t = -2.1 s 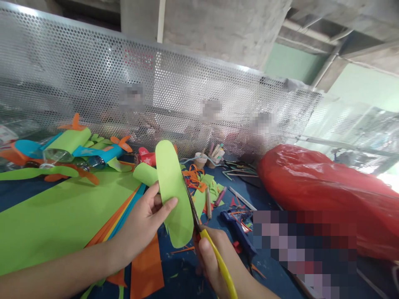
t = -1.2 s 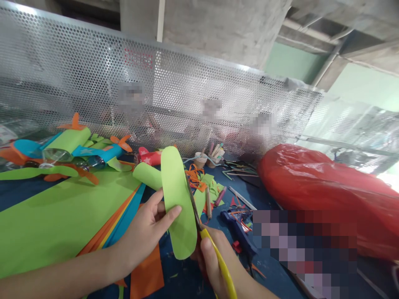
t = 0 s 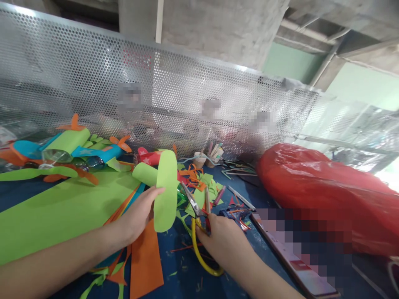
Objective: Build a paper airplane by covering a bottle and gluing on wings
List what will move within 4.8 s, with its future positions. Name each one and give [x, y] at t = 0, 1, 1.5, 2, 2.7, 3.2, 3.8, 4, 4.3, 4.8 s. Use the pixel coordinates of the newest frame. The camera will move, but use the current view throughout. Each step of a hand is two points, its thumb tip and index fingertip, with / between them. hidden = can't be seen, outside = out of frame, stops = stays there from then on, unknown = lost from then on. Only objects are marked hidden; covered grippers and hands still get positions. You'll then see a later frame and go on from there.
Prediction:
yellow and red handled scissors: [198, 218] [194, 220] [193, 239] stops
rounded green paper wing: [166, 191] [168, 196] [174, 219] [182, 213] [185, 220] [188, 218] [188, 216] [185, 206] [186, 209] [186, 199]
left hand: [166, 188]/[175, 190] [173, 195]/[177, 192] [180, 213]/[182, 196] [174, 203]/[181, 202] [185, 226]/[191, 211] [187, 229]/[191, 219] [188, 227]/[189, 236] [186, 220]/[189, 226] [186, 223]/[187, 233] [188, 220]/[193, 216]
right hand: [201, 224]/[207, 229] [197, 223]/[206, 237] [187, 231]/[176, 222] [187, 220]/[193, 228] [193, 209]/[193, 212] [196, 207]/[198, 211] [198, 204]/[198, 208] [185, 221]/[186, 214] [180, 228]/[183, 220] [187, 217]/[194, 221]

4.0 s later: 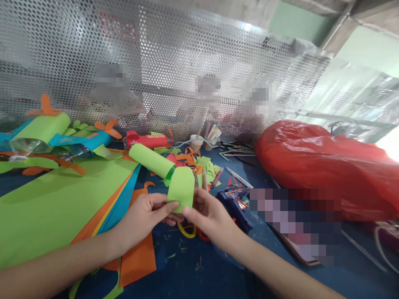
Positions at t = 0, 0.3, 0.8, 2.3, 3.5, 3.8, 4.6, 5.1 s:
rounded green paper wing: [181, 190] [182, 194] [182, 184] [180, 181] [176, 187] [178, 184] [166, 184] [166, 193]
left hand: [182, 205]/[186, 210] [183, 208]/[184, 218] [185, 205]/[191, 200] [178, 199]/[181, 194] [179, 209]/[180, 203] [174, 205]/[175, 198] [165, 192]/[170, 188] [169, 195]/[168, 185]
right hand: [181, 206]/[182, 198] [176, 214]/[179, 205] [183, 202]/[192, 205] [188, 195]/[191, 203] [177, 208]/[184, 212] [180, 203]/[183, 207] [187, 195]/[188, 202] [189, 199]/[185, 205]

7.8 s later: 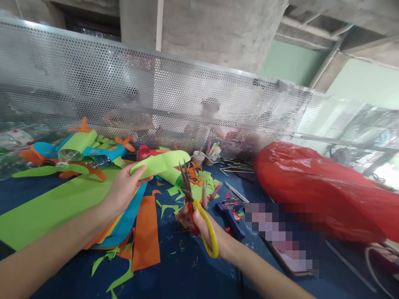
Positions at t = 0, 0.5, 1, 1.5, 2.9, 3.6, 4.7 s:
rounded green paper wing: [161, 164] [171, 169] [174, 174] [174, 174] [173, 175] [171, 176] [172, 182]
left hand: [151, 164]/[152, 161] [159, 169]/[161, 164] [164, 175]/[166, 167] [164, 175]/[166, 168] [164, 175]/[166, 167] [165, 176]/[169, 167] [169, 180]/[172, 173]

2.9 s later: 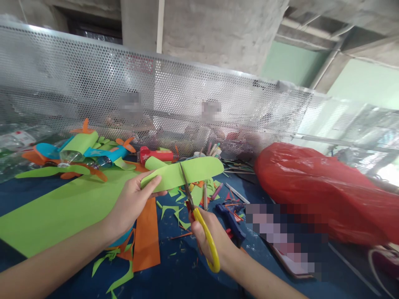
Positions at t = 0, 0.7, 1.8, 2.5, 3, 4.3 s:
yellow and red handled scissors: [194, 211] [193, 212] [195, 210] [190, 213] [186, 240] [186, 240]
rounded green paper wing: [173, 175] [171, 177] [172, 182] [158, 180] [161, 187] [180, 229]
green paper wing half: hidden hidden hidden [197, 197] [195, 200] [178, 235]
left hand: [164, 175]/[166, 167] [165, 176]/[169, 168] [169, 181]/[172, 174] [156, 177]/[159, 175] [162, 185]/[160, 182] [187, 227]/[190, 226]
right hand: [193, 222]/[195, 228] [191, 224]/[191, 229] [190, 216]/[193, 226] [186, 213]/[195, 223] [198, 212]/[198, 209] [188, 205]/[187, 199]

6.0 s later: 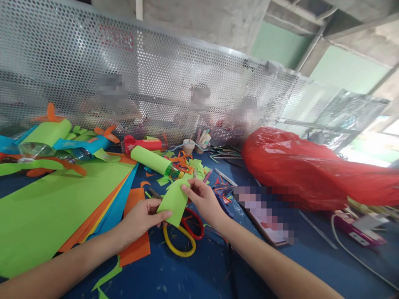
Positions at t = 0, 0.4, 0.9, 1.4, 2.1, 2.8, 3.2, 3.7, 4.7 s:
rounded green paper wing: [174, 203] [178, 198] stops
green paper wing half: [175, 203] [179, 199] stops
left hand: [175, 212]/[174, 217] [163, 195]/[176, 218] [173, 212]/[177, 224] [172, 212]/[179, 224] [170, 215]/[181, 220] [174, 223]/[173, 222] [173, 226]/[171, 226] [172, 221]/[171, 226] [170, 222]/[171, 225]

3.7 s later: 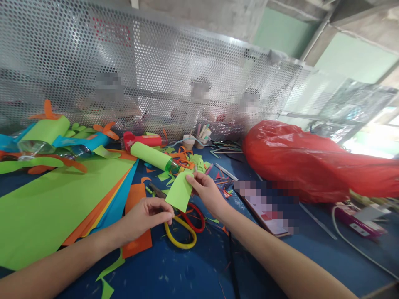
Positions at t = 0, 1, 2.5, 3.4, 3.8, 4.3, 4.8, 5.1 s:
rounded green paper wing: [180, 191] [179, 191] [180, 190] [175, 202] [175, 203] [175, 201] [166, 190] [158, 180]
green paper wing half: [181, 192] [180, 192] [181, 191] [177, 201] [176, 202] [176, 201] [179, 186] [184, 180]
left hand: [173, 215]/[172, 220] [171, 216]/[172, 219] [166, 209]/[167, 212] [173, 201]/[177, 200] [175, 203]/[179, 211] [175, 202]/[176, 216] [168, 194]/[171, 190] [158, 183]/[161, 184]
right hand: [186, 176]/[189, 183] [185, 176]/[189, 184] [184, 176]/[187, 183] [181, 182]/[183, 186] [179, 183]/[183, 189] [179, 182]/[185, 189] [169, 206]/[174, 203] [178, 219]/[181, 206]

